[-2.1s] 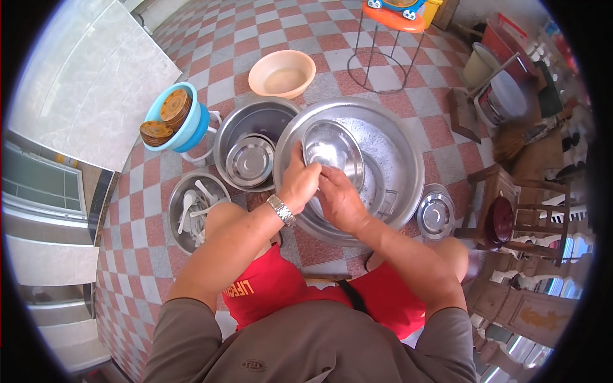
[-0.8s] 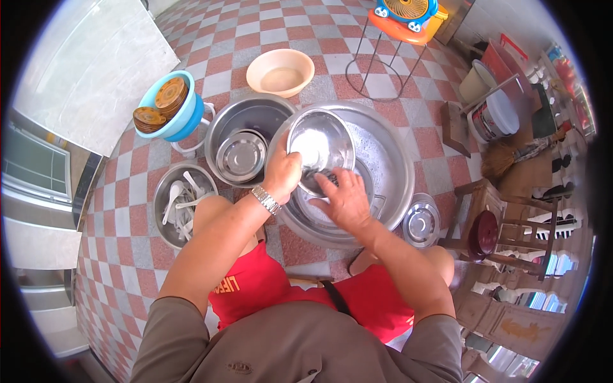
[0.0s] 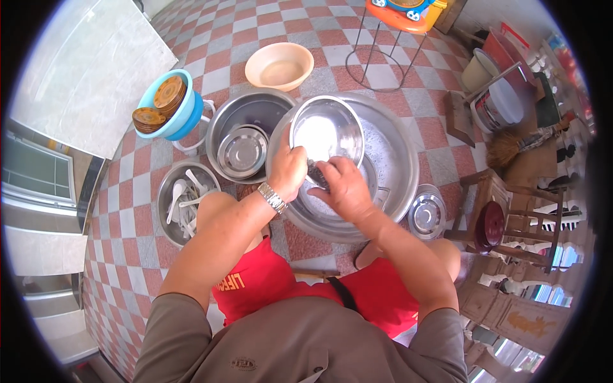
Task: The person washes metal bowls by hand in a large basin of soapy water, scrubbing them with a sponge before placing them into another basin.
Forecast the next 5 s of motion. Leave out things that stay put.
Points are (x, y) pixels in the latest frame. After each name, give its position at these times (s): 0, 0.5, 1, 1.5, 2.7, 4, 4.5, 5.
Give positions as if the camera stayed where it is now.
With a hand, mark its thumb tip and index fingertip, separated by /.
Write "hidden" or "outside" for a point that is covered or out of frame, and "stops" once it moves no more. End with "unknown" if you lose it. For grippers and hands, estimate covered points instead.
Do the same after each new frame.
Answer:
stainless steel bowl: (327, 136) (315, 124) (317, 122) (308, 122) (309, 126) (295, 107) (301, 113) (322, 113)
steel wool scrubber: (318, 174) (335, 159) (364, 144) (365, 155) (348, 181) (344, 189) (336, 188) (352, 177)
left hand: (302, 149)/(303, 124) (292, 141)/(286, 119) (293, 140)/(283, 118) (292, 139)/(302, 133) (289, 145)/(298, 138) (276, 133)/(282, 124) (285, 135)/(289, 125) (295, 128)/(306, 122)
right hand: (316, 194)/(318, 163) (327, 169)/(335, 146) (373, 138)/(376, 132) (378, 148)/(366, 133) (333, 168)/(331, 170) (340, 179)/(341, 179) (334, 172)/(330, 173) (345, 153)/(341, 158)

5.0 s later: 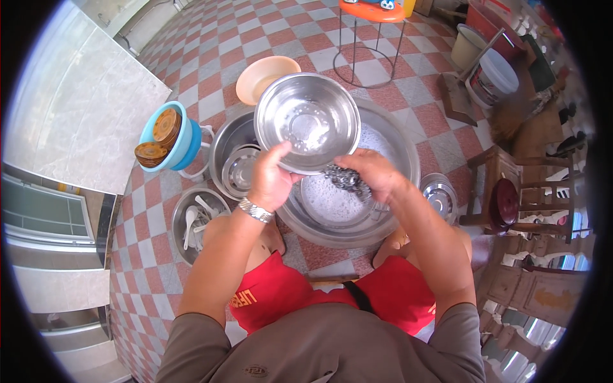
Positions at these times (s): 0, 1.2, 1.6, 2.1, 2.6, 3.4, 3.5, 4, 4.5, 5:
stainless steel bowl: (307, 124) (324, 169) (332, 184) (343, 203) (344, 191) (341, 187) stops
steel wool scrubber: (348, 181) (359, 154) (361, 147) (336, 154) (334, 142) (313, 157) (319, 152) (330, 139) (327, 138) (317, 137)
left hand: (283, 143)/(294, 135) (301, 187)/(297, 158) (309, 182)/(309, 172) (320, 201)/(330, 184) (320, 188)/(327, 172) (316, 190)/(324, 166) (317, 189)/(323, 165) (314, 188)/(318, 163) (315, 186)/(317, 160) (317, 183)/(318, 161)
right hand: (337, 159)/(335, 164) (354, 145)/(357, 141) (355, 152)/(351, 143) (334, 158)/(335, 150) (327, 153)/(324, 143) (315, 154)/(312, 147) (319, 149)/(316, 141) (323, 146)/(321, 138) (321, 149)/(318, 140) (314, 152)/(310, 144)

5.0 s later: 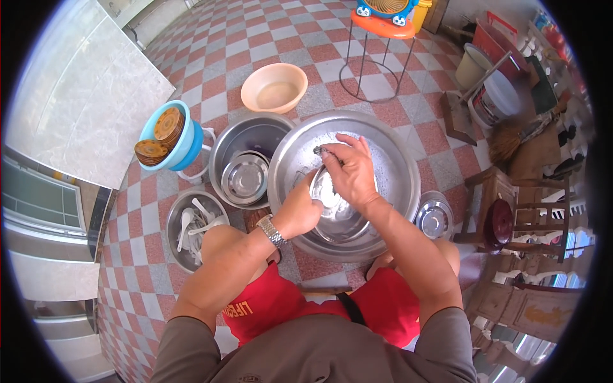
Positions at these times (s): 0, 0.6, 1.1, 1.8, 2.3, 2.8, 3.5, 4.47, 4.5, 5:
stainless steel bowl: (341, 201) (334, 200) (337, 174) (314, 166) (326, 170) (332, 182) (316, 192) (308, 184) (307, 185) (318, 199)
steel wool scrubber: (322, 151) (323, 152) (290, 187) (346, 217) (341, 234) (362, 197) (362, 206) (336, 198) (339, 188) (327, 173)
left hand: (318, 197)/(319, 175) (312, 200)/(318, 172) (316, 198)/(320, 179) (300, 182)/(295, 150) (315, 189)/(308, 155) (321, 185)/(322, 159) (295, 165)/(300, 141) (299, 192)/(314, 170) (299, 192)/(313, 170) (316, 202)/(329, 178)
right hand: (318, 166)/(314, 157) (324, 155)/(322, 151) (298, 184)/(295, 177) (327, 209)/(324, 208) (324, 210)/(318, 217) (356, 169)/(348, 172) (339, 191)/(339, 184) (338, 210)/(339, 196) (338, 202)/(341, 189) (323, 183)/(328, 164)

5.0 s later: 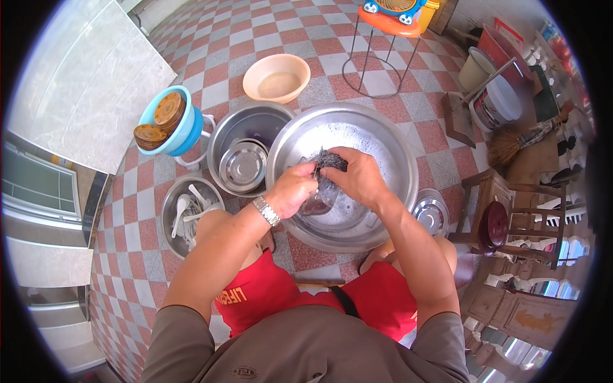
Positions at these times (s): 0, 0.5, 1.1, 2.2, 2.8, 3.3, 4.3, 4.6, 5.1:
stainless steel bowl: (319, 189) (320, 182) (316, 167) (320, 173) (320, 171) (322, 177) (317, 170) (319, 168) (322, 164)
steel wool scrubber: (330, 163) (327, 177) (325, 169) hidden hidden (352, 165) (355, 171) (355, 173) (371, 169)
left hand: (317, 191)/(332, 169) (312, 191)/(331, 165) (304, 140)/(321, 144) (306, 141)/(324, 157) (304, 142)/(320, 161) (307, 157)/(313, 165) (293, 141)/(306, 162) (298, 151)/(303, 162) (282, 148)/(294, 157)
right hand: (326, 173)/(331, 154) (326, 179)/(324, 164) (326, 189)/(322, 160) (325, 187)/(316, 171) (321, 189)/(308, 171) (350, 166)/(343, 154) (336, 170)/(329, 153) (353, 159)/(344, 148) (357, 144)/(351, 140)

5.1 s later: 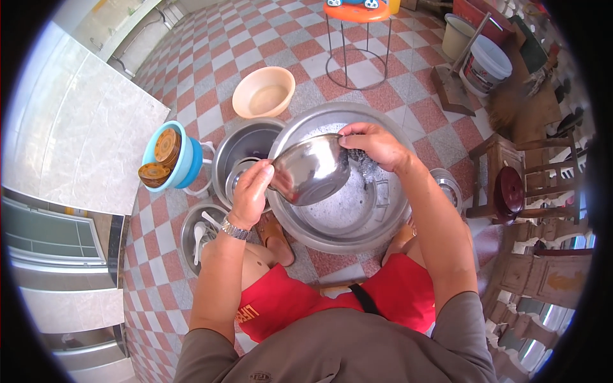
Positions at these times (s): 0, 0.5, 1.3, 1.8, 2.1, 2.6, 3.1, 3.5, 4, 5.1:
stainless steel bowl: (310, 169) (303, 169) (306, 170) (317, 180) (315, 183) (308, 190) (309, 191) (310, 188) (312, 188) (306, 174)
steel wool scrubber: (362, 163) (344, 161) (353, 150) hidden hidden hidden hidden (337, 158) (336, 158) (352, 171)
left hand: (267, 164)/(281, 169) (287, 168)/(288, 173) (289, 170)/(292, 177) (293, 162)/(303, 183) (294, 163)/(302, 185) (286, 163)/(298, 187) (287, 163)/(295, 188) (281, 163)/(294, 187) (281, 165)/(292, 188) (265, 162)/(280, 175)
right hand: (342, 142)/(336, 139) (334, 151)/(338, 149) (347, 155)/(342, 145) (310, 194)/(304, 179) (314, 195)/(307, 182) (319, 177)/(314, 168) (307, 182)/(303, 179) (327, 156)/(329, 157) (329, 159)/(327, 162) (341, 151)/(336, 149)

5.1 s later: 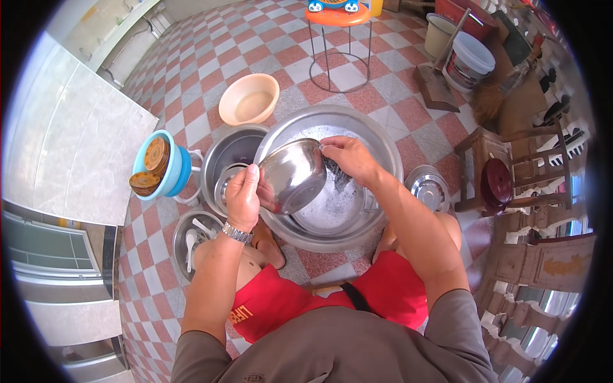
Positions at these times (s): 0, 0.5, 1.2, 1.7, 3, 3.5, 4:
stainless steel bowl: (291, 176) (287, 177) (276, 169) (280, 154) (279, 167) (298, 182) (286, 166)
steel wool scrubber: (336, 171) (344, 170) (347, 168) (338, 170) (328, 189) (303, 160) (329, 164)
left hand: (251, 165)/(266, 178) (252, 164)/(263, 176) (239, 159)/(251, 172) (227, 159)/(244, 160) (247, 157)/(260, 163) (272, 160)/(290, 176) (243, 157)/(259, 164)
right hand: (324, 153)/(320, 151) (329, 158)/(327, 158) (333, 148)/(332, 150) (329, 152)/(318, 149) (330, 196)/(324, 181) (300, 166)/(300, 150) (326, 145)/(324, 153)

